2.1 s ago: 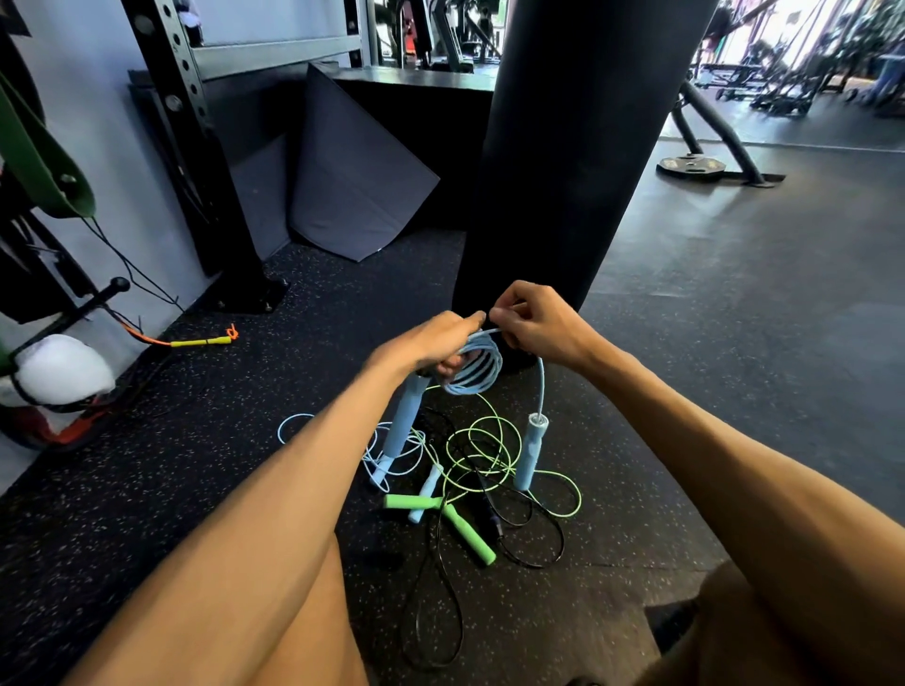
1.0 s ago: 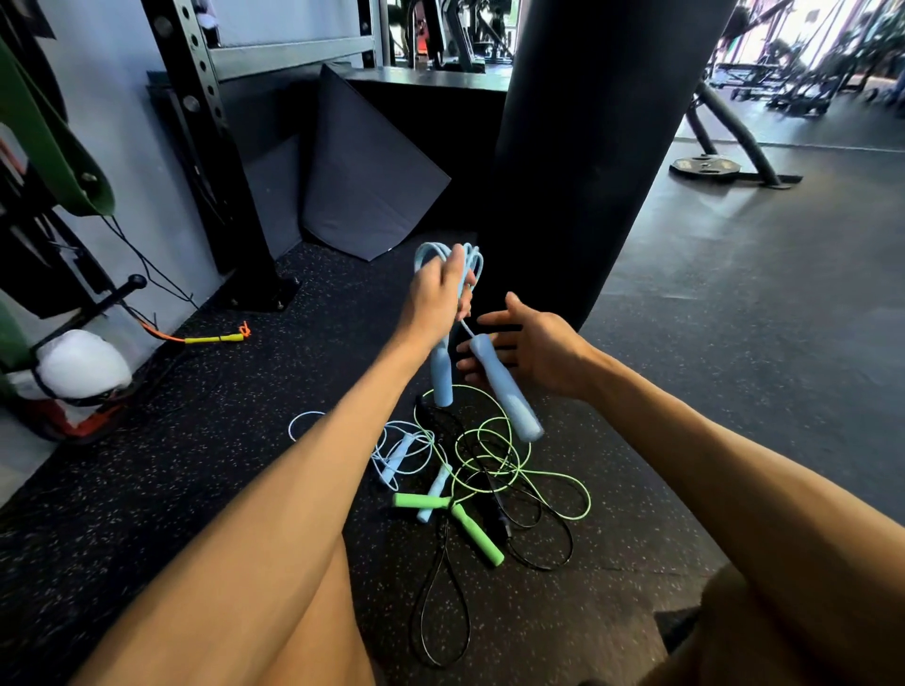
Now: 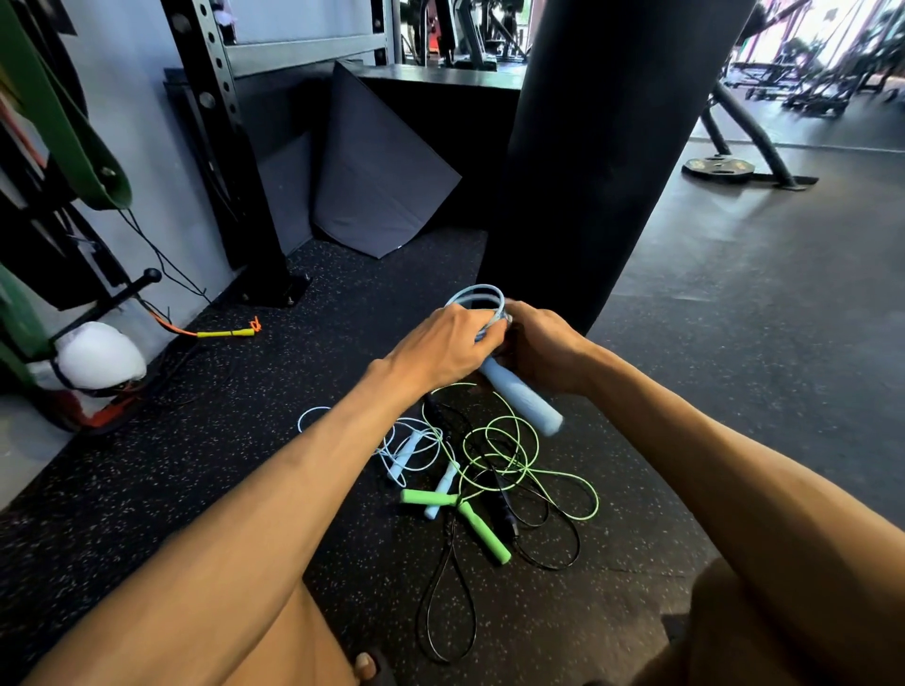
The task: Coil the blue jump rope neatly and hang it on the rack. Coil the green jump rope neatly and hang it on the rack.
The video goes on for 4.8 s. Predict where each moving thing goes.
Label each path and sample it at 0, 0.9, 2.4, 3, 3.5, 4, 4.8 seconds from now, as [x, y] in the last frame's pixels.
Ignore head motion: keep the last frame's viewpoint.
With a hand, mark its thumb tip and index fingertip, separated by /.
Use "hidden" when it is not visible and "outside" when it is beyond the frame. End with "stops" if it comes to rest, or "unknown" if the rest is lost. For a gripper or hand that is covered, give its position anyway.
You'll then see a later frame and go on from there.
light blue jump rope: [481, 314] [434, 329] [96, 453] outside outside outside [26, 522]
left hand: [503, 322]/[475, 344] [414, 296]/[397, 292] [50, 443]/[65, 451] outside outside outside [189, 463]/[196, 463]
right hand: [498, 304]/[477, 342] [449, 305]/[430, 324] [100, 414]/[110, 422] outside outside outside [240, 428]/[246, 435]

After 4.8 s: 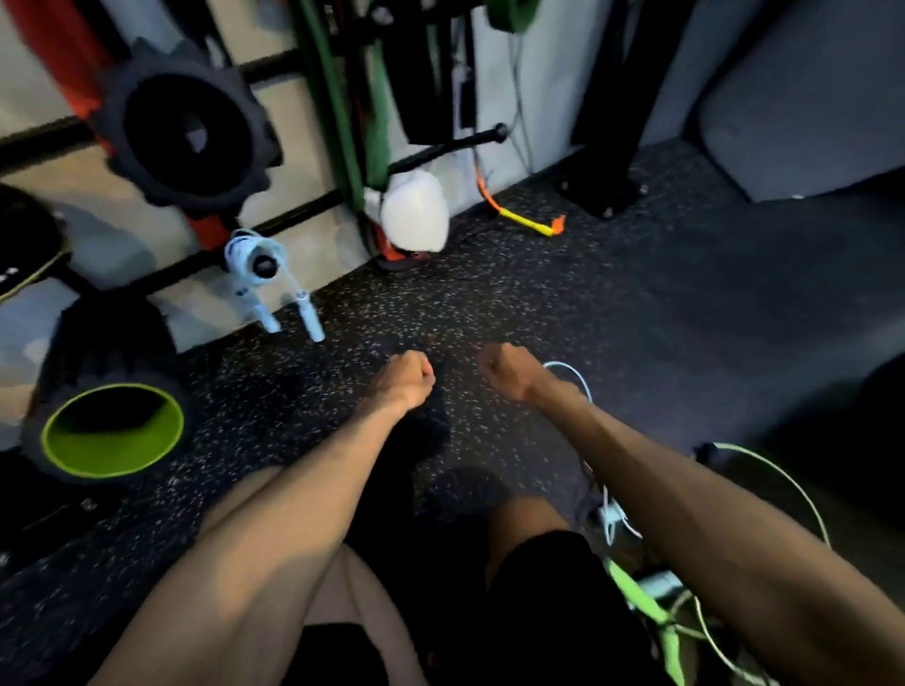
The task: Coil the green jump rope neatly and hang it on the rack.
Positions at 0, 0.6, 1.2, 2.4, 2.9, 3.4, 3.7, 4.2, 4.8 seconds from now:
green jump rope: [686, 601] [686, 601] [820, 644] outside outside outside outside outside outside
left hand: [429, 376]/[433, 381] [602, 520]/[605, 517] [662, 553]/[647, 565] [871, 683]/[883, 632] outside outside outside outside outside
right hand: [488, 371]/[489, 381] [626, 545]/[635, 540] [692, 628]/[694, 606] outside outside outside outside outside outside

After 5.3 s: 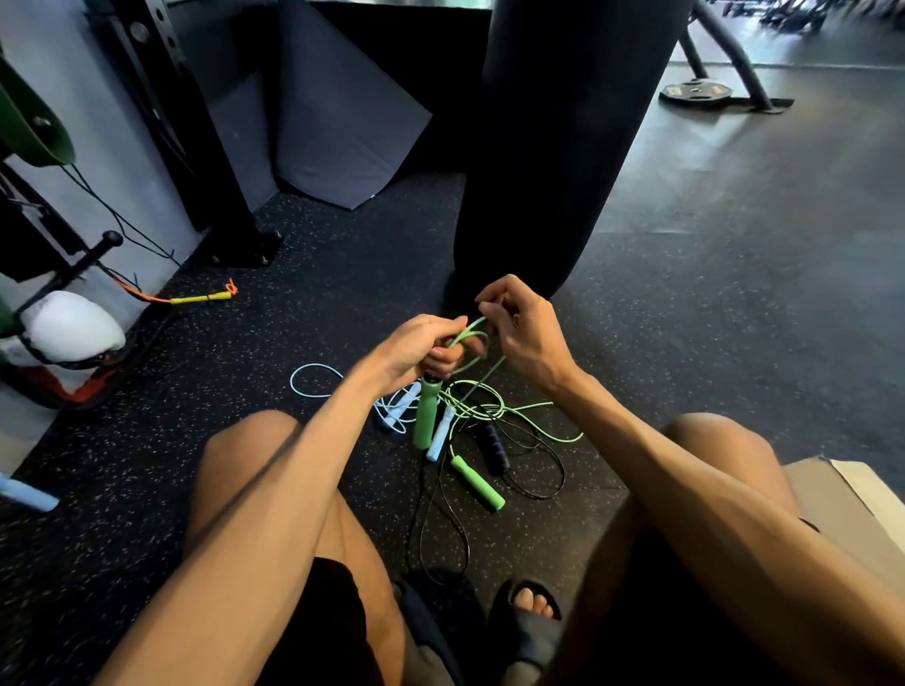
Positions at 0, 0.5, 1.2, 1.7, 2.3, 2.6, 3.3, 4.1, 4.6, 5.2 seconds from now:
green jump rope: [460, 382] [450, 365] [440, 355] [430, 358] [433, 372] [450, 371] [448, 349] [424, 339] [403, 342] [445, 352]
left hand: [468, 318]/[481, 350] [440, 287]/[459, 303] [403, 274]/[421, 285] [376, 272]/[396, 271] [438, 302]/[447, 319] [459, 316]/[467, 348] [431, 283]/[418, 307] [376, 265]/[383, 280] [365, 262]/[389, 275] [452, 303]/[462, 334]
right hand: [485, 302]/[484, 305] [467, 386]/[462, 386] [486, 335]/[489, 349] [462, 393]/[471, 391] [458, 333]/[453, 338] [473, 312]/[482, 315] [465, 386]/[474, 394] [469, 411]/[479, 413] [462, 386]/[464, 390] [467, 308]/[464, 324]

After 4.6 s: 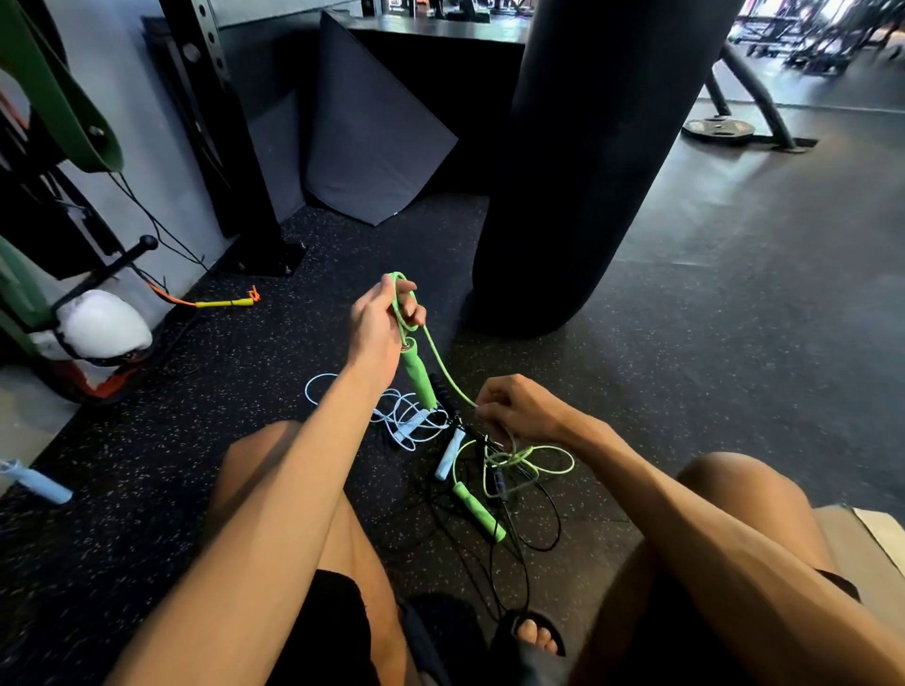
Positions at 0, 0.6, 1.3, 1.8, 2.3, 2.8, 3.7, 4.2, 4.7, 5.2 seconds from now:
green jump rope: [424, 361] [466, 373] [475, 368] [460, 353] [487, 356] [469, 357] [479, 368] [508, 386] [477, 353] [431, 329]
left hand: [393, 280]/[416, 294] [476, 325]/[484, 356] [467, 311]/[448, 338] [438, 303]/[436, 327] [481, 318]/[496, 347] [442, 301]/[449, 326] [472, 329]/[485, 358] [524, 365]/[516, 385] [471, 314]/[472, 331] [415, 299]/[430, 314]
right hand: [479, 408]/[482, 412] [491, 332]/[487, 347] [509, 386]/[499, 390] [527, 325]/[518, 329] [540, 300]/[534, 305] [513, 379]/[518, 381] [544, 310]/[547, 319] [529, 313]/[533, 318] [507, 412]/[505, 386] [497, 334]/[499, 348]

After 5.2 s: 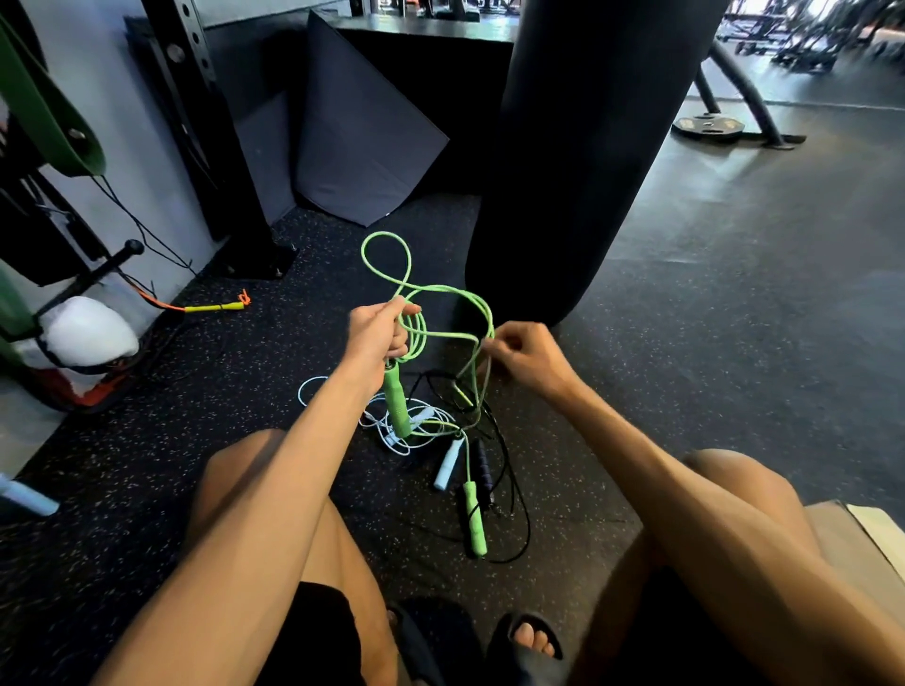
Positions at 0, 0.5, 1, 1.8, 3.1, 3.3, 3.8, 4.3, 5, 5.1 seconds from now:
green jump rope: [421, 332] [471, 317] [486, 337] [448, 340] [438, 351] [447, 357] [483, 366] [454, 363] [427, 363] [433, 364]
black jump rope: [486, 478] [486, 478] [486, 478] [521, 482] [518, 462] [533, 451] [513, 486] stops
left hand: [404, 302]/[419, 317] [463, 314]/[481, 335] [479, 348]/[482, 362] [439, 309]/[443, 322] [428, 332]/[429, 338] [430, 341]/[428, 347] [478, 340]/[475, 349] [429, 329]/[442, 332] [412, 327]/[409, 331] [422, 327]/[419, 331]
right hand: [488, 336]/[490, 350] [538, 248]/[521, 260] [537, 295]/[534, 308] [526, 426]/[519, 431] [516, 384]/[514, 390] [524, 355]/[529, 366] [527, 301]/[513, 299] [604, 230]/[590, 252] [603, 339]/[613, 362] [583, 364]/[597, 388]

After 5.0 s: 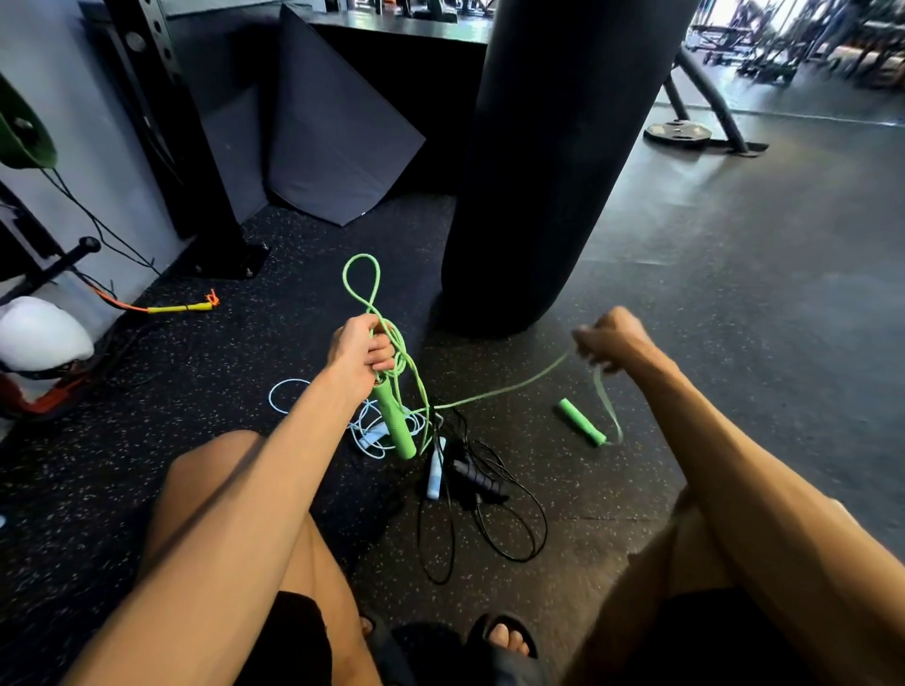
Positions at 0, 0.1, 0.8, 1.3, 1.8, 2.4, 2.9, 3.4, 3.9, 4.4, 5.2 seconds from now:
green jump rope: [399, 365] [404, 366] [410, 355] [476, 347] [451, 350] [484, 354] [441, 347] [427, 322] [449, 350] [417, 354] [399, 356]
left hand: [383, 328]/[379, 332] [393, 328]/[390, 332] [399, 323]/[406, 325] [468, 338]/[485, 359] [438, 299]/[433, 316] [481, 374]/[493, 380] [446, 305]/[452, 328] [448, 306]/[452, 331] [460, 321]/[461, 341] [403, 301]/[423, 336] [395, 317]/[390, 338]
right hand: [574, 339]/[584, 362] [556, 364]/[569, 388] [439, 371]/[443, 388] [528, 245]/[508, 258] [468, 394]/[447, 390] [516, 250]/[506, 247] [475, 387]/[470, 385] [484, 263]/[469, 285] [475, 351]/[470, 351] [495, 291]/[487, 304] [568, 396]/[566, 402]

